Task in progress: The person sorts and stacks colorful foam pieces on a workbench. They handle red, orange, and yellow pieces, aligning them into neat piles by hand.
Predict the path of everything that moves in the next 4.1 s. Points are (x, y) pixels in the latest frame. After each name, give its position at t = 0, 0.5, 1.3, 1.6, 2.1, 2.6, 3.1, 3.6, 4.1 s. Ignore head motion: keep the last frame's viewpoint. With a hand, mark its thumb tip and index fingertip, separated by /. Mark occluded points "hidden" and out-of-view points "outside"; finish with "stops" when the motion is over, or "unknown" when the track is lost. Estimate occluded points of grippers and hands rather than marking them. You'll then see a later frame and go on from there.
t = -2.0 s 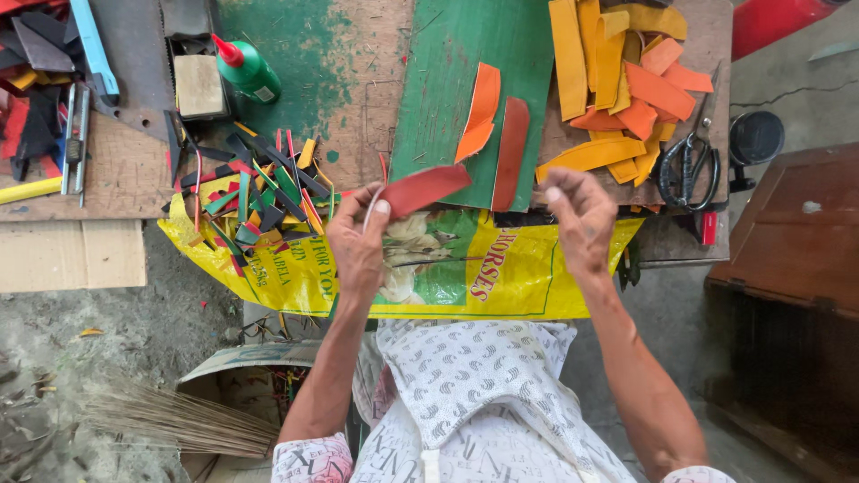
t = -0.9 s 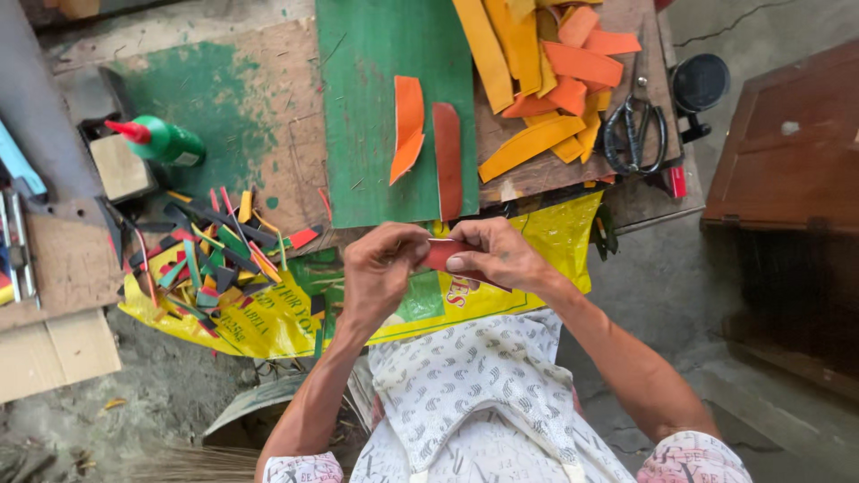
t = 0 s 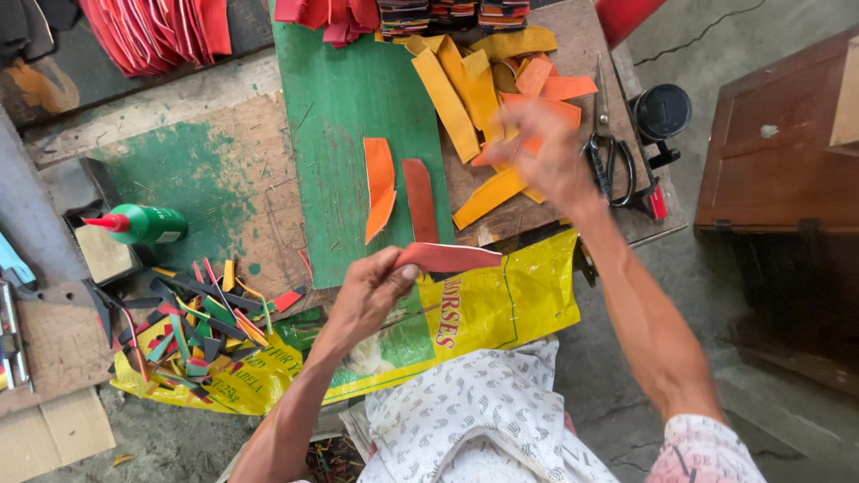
red foam strip: (448, 258) (432, 237) (427, 287) (437, 313) (387, 206) (382, 209) (365, 220) stops
reddish-brown foam strip: (420, 204) (420, 204) (420, 204) (420, 204) (425, 211) (432, 199) (384, 215) (391, 217) (390, 212)
left hand: (418, 268)/(414, 279) (399, 253)/(400, 261) (429, 294)/(430, 289) (437, 325)/(439, 313) (368, 242)/(358, 224) (392, 245)/(380, 222) (376, 252)/(357, 221) (376, 267)/(361, 220) (376, 264)/(340, 216)
right hand: (490, 157)/(498, 124) (486, 183)/(495, 140) (444, 287)/(439, 279) (448, 317)/(445, 305) (427, 220)/(430, 172) (429, 203)/(420, 176) (390, 222)/(377, 192) (403, 207)/(388, 197) (406, 202)/(389, 193)

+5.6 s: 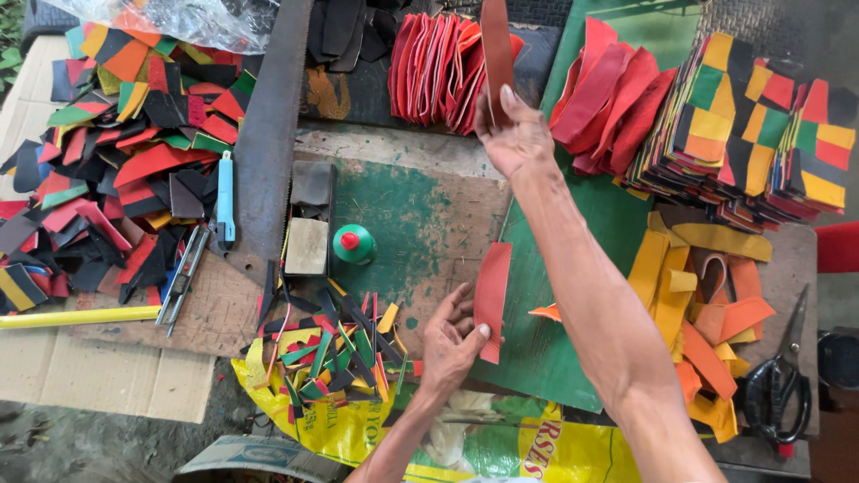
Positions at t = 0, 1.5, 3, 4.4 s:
red foam strip: (491, 301) (624, 79) hidden hidden
reddish-brown foam strip: (498, 56) (539, 169) stops
bunch of orange foam strips: (546, 313) (546, 313) (637, 311) (631, 393)
left hand: (486, 326)/(466, 284) (641, 109)/(624, 101) (575, 297)/(557, 275) (580, 375)/(605, 352)
right hand: (506, 88)/(499, 86) (652, 335)/(659, 315) (686, 313)/(710, 299) outside

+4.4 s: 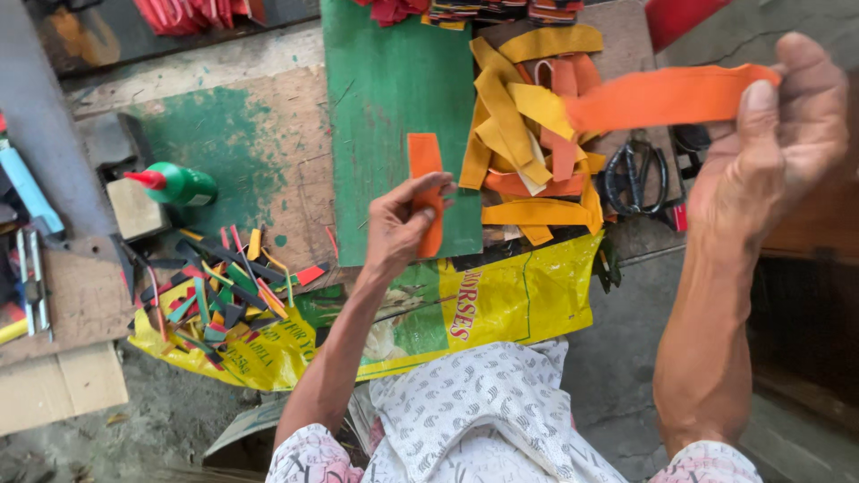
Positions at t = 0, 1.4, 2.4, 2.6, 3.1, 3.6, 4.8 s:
bunch of orange foam strips: (425, 192) (388, 178) (417, 187) (422, 175) (450, 154) (448, 170) (423, 171)
orange foam strip: hidden hidden (569, 56) (579, 45) (494, 128) (472, 166) hidden
left hand: (434, 211)/(444, 179) (399, 193)/(385, 171) (427, 198)/(408, 158) (437, 179)/(435, 158) (465, 150)/(473, 136) (470, 188)/(476, 165) (460, 160)/(456, 157)
right hand: (726, 98)/(754, 74) (593, 102)/(593, 93) (574, 64)/(566, 53) (574, 72)/(583, 14) (504, 143)/(523, 57) (484, 182)/(484, 144) (592, 103)/(627, 82)

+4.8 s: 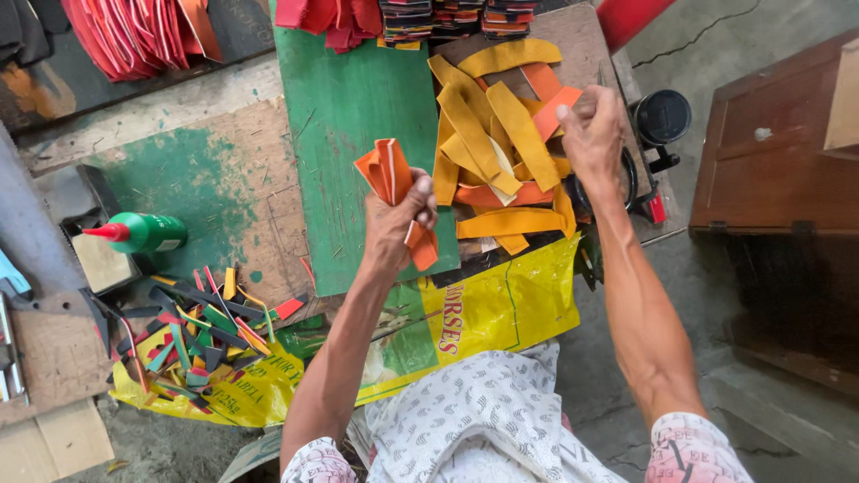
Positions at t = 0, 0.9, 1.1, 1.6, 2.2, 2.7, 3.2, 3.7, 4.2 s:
bunch of orange foam strips: (396, 199) (407, 175) (417, 178) (414, 196) (411, 198) (417, 194) (408, 193) stops
orange foam strip: (554, 113) (454, 186) (452, 184) hidden hidden hidden hidden hidden hidden
orange foam strip: (541, 81) (541, 81) (541, 81) (541, 79) (530, 125) (441, 194) hidden hidden hidden
yellow foam strip: (522, 134) (522, 134) (522, 134) (522, 134) (522, 134) (522, 134) (507, 126) (481, 67) (548, 153)
left hand: (431, 183)/(428, 180) (426, 160)/(429, 153) (454, 189)/(434, 154) (430, 174)/(439, 184) (406, 157)/(435, 188) (429, 176)/(447, 174) (428, 168)/(425, 160) (420, 164)/(423, 154) (418, 166)/(420, 158)
right hand: (556, 112)/(586, 89) (463, 194)/(453, 191) (460, 194)/(452, 196) (553, 87)/(567, 68) (549, 143)/(538, 127) (442, 213)/(455, 176) (478, 98)/(485, 72) (497, 82)/(509, 75) (582, 13)/(599, 12)

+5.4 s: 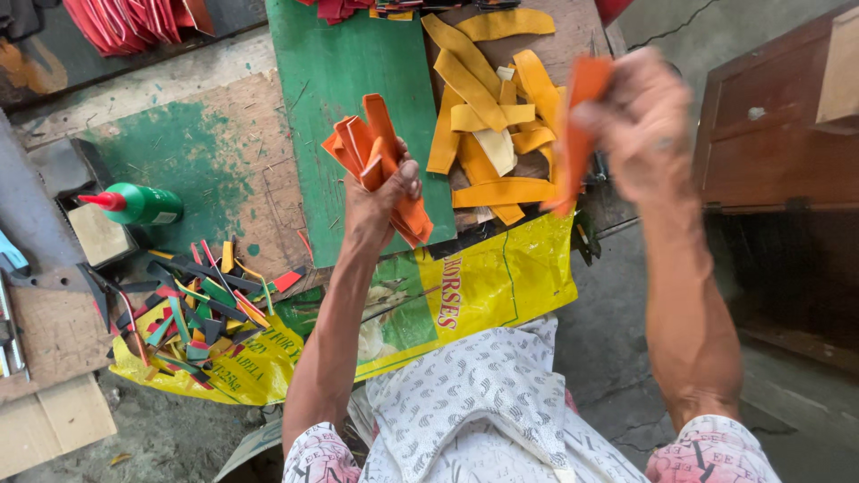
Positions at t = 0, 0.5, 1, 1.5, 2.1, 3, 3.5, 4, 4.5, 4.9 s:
bunch of orange foam strips: (380, 168) (383, 214) (368, 200) (365, 204) (381, 188) (289, 227) (295, 223) (303, 226) (292, 222) (360, 234)
orange foam strip: (577, 134) (392, 195) (375, 175) (373, 180) hidden hidden hidden hidden hidden hidden
yellow foam strip: (503, 193) (503, 193) (502, 179) (489, 176) stops
cream foam strip: (497, 145) (497, 145) (497, 145) (543, 105) (373, 137) (335, 148) stops
cream foam strip: hidden hidden hidden (499, 135) (500, 126) (379, 156) (364, 157) (364, 168) (343, 179) (337, 191)
left hand: (417, 169)/(405, 146) (411, 226)/(401, 198) (393, 208)/(389, 184) (390, 213)/(386, 181) (398, 213)/(401, 186) (312, 235)/(303, 200) (315, 232)/(310, 195) (319, 230)/(321, 193) (313, 244)/(311, 195) (353, 252)/(340, 206)
right hand: (565, 128)/(587, 94) (542, 182)/(550, 168) (543, 160)/(547, 151) (569, 102)/(569, 92) (500, 144)/(508, 132) (410, 174)/(393, 132) (387, 181)/(359, 164) (383, 178)/(344, 159) (364, 164)/(351, 157) (367, 189)/(355, 181)

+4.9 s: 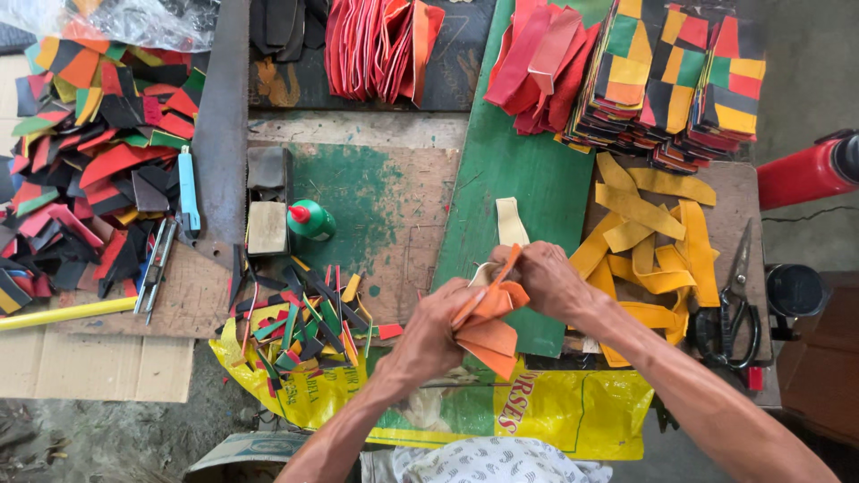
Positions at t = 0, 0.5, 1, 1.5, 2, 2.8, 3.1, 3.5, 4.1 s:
bunch of orange foam strips: (489, 319) (473, 321) (475, 339) (472, 359) (457, 327) (472, 318) (470, 308) (470, 300) (465, 299)
cream foam strip: (482, 272) (487, 278) (487, 300) (488, 312) (523, 318) (623, 116) (622, 18) (562, 49) (545, 87)
left hand: (480, 334)/(490, 293) (459, 333)/(475, 286) (457, 340)/(471, 310) (464, 365)/(484, 318) (471, 358)/(469, 307) (496, 337)/(494, 291) (494, 327)/(494, 286) (496, 320)/(501, 285) (486, 314)/(486, 280)
right hand: (505, 280)/(498, 270) (509, 304)/(491, 292) (529, 294)/(516, 323) (518, 329)/(501, 346) (530, 334)/(506, 316) (615, 136)/(631, 108) (625, 6)/(620, 10) (567, 48)/(577, 42) (563, 161)/(556, 161)

